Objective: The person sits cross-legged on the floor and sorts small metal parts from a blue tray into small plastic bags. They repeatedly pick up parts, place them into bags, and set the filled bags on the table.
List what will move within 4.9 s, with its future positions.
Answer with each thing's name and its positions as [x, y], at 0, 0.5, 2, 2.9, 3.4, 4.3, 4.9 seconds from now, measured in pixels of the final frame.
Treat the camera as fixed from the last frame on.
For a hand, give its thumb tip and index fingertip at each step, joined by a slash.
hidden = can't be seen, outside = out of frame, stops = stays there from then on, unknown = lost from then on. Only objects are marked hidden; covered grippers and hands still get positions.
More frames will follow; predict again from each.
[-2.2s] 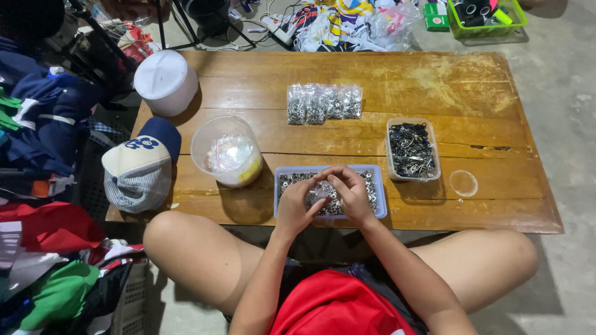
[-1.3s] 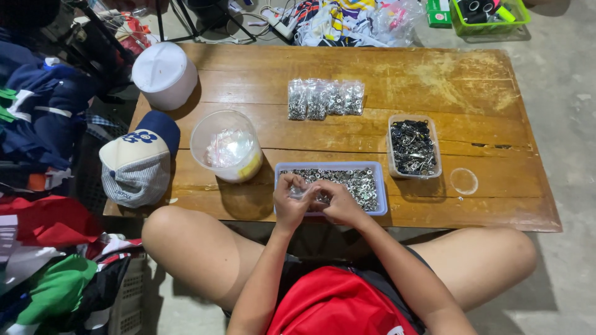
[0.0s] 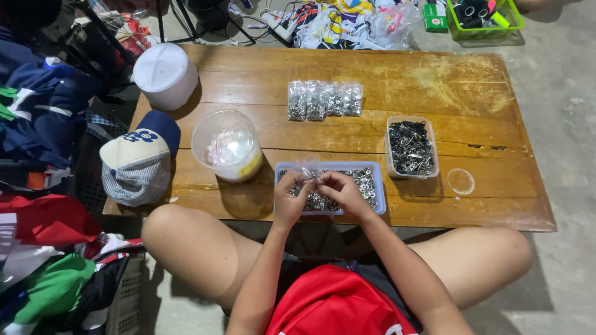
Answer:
small clear zip bag of metal parts: [309, 179] [311, 182] [303, 181] [305, 182] [311, 182] [320, 191] [317, 189]
left hand: [314, 180]/[310, 180] [305, 178]/[312, 164] [310, 180]/[308, 162] [318, 184]/[312, 163] [327, 196]/[317, 165] [332, 199]/[326, 177] [329, 196]/[324, 177]
right hand: [315, 188]/[316, 184] [321, 188]/[318, 190] [317, 195]/[311, 186] [325, 182]/[317, 173] [328, 176]/[324, 169] [330, 161]/[324, 157] [322, 167]/[317, 163]

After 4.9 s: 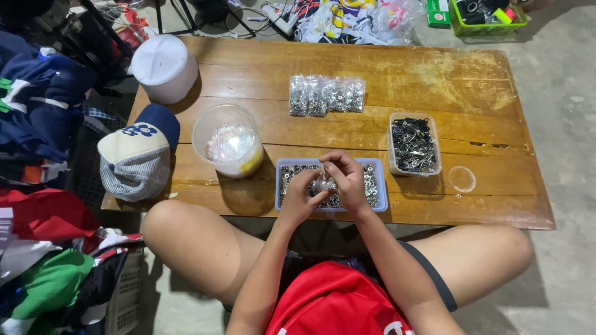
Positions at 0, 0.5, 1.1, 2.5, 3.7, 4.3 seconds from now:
small clear zip bag of metal parts: [320, 185] [322, 186] [317, 180] [318, 177] [296, 173] [300, 171]
left hand: [332, 192]/[328, 173] [333, 192]/[326, 178] [330, 185]/[317, 177] [320, 174]/[314, 176] [306, 168]/[303, 167] [316, 166]/[309, 166]
right hand: [326, 163]/[320, 159] [323, 167]/[317, 163] [337, 175]/[326, 165] [317, 187]/[319, 175] [326, 175]/[328, 169] [324, 179]/[324, 169]

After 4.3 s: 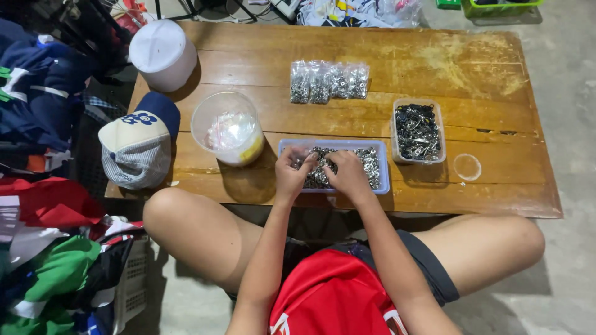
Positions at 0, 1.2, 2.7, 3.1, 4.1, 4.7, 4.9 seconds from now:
small clear zip bag of metal parts: [300, 160] [319, 160] [331, 167] [330, 168] [330, 161] [299, 154] [303, 157]
left hand: [316, 155]/[309, 154] [332, 168]/[322, 148] [341, 174]/[334, 154] [340, 173]/[333, 155] [334, 166]/[327, 154] [306, 152]/[301, 156] [308, 156]/[303, 150]
right hand: [325, 168]/[325, 158] [337, 155]/[337, 148] [355, 143]/[344, 145] [352, 145]/[335, 145] [330, 171]/[329, 146] [326, 176]/[324, 162] [327, 174]/[322, 166]

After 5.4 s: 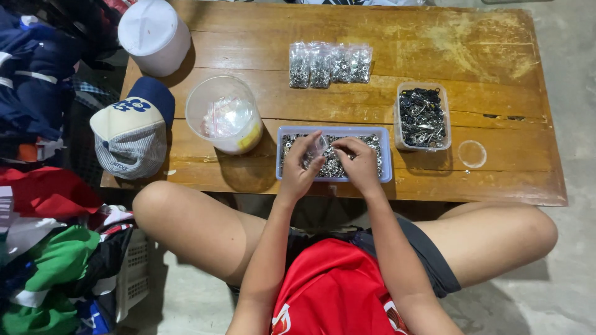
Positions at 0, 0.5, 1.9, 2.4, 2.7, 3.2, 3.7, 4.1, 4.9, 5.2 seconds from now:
small clear zip bag of metal parts: [315, 150] [327, 153] [284, 152] [286, 152] [289, 153] [296, 151] [313, 144] [329, 149] [324, 156] [324, 156]
left hand: [323, 156]/[320, 130] [335, 160]/[326, 136] [264, 137]/[276, 121] [267, 138]/[291, 124] [270, 138]/[290, 125] [282, 137]/[292, 126] [327, 145]/[316, 120] [336, 158]/[332, 133] [333, 160]/[327, 141] [333, 162]/[325, 144]
right hand: [335, 151]/[331, 145] [343, 145]/[339, 140] [334, 159]/[334, 146] [338, 159]/[331, 154] [337, 154]/[332, 147] [353, 141]/[351, 135] [353, 138]/[353, 129] [351, 142]/[341, 135] [338, 148]/[318, 141] [334, 148]/[317, 137]

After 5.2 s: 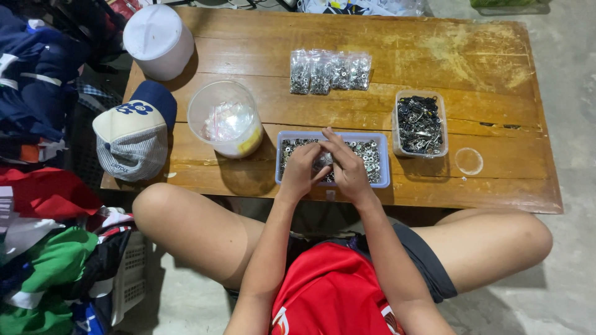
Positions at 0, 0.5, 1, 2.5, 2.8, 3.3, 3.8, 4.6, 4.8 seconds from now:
small clear zip bag of metal parts: [323, 161] [321, 162] [308, 156] [326, 159] [325, 158] [328, 164] [324, 157] [345, 73] [340, 73]
left hand: [332, 166]/[325, 149] [331, 166]/[324, 152] [325, 153]/[309, 136] [323, 148]/[322, 142] [310, 137]/[313, 134] [311, 137]/[320, 146] [322, 145]/[321, 146] [289, 124]/[292, 124] [292, 124]/[293, 123]
right hand: [333, 153]/[316, 142] [324, 150]/[312, 137] [323, 176]/[318, 136] [327, 151]/[326, 152] [332, 150]/[330, 157] [333, 158]/[334, 165] [320, 160]/[321, 146] [341, 93]/[343, 85] [340, 93]/[344, 85]

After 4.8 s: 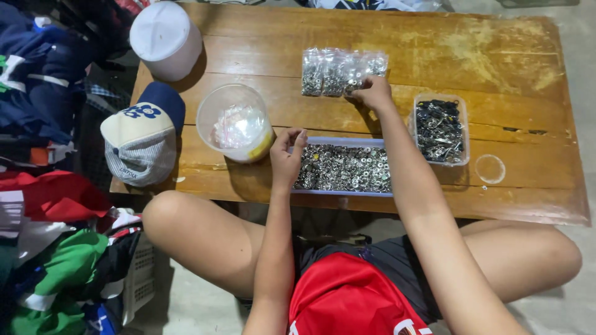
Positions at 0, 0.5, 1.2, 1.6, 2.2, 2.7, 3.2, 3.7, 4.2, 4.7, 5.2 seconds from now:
small clear zip bag: hidden hidden hidden hidden hidden hidden [349, 154] [356, 168] [348, 166] [352, 170] [348, 174]
left hand: [304, 133]/[305, 131] [303, 132]/[305, 132] [304, 133]/[306, 132] [305, 135]/[308, 136] [254, 124]/[239, 100] [257, 113]/[255, 107] [341, 150]/[336, 147] [348, 187]/[366, 157] [359, 182]/[361, 148] [363, 193]/[364, 156] [363, 192]/[364, 156]
right hand: [353, 95]/[358, 87] [354, 89]/[361, 76] [355, 94]/[349, 87] [373, 65]/[365, 59] [409, 139]/[409, 135] [392, 153]/[391, 148] [359, 165]/[357, 166] [360, 170]/[359, 174] [369, 160]/[363, 161] [366, 172]/[363, 165] [363, 175]/[360, 174]

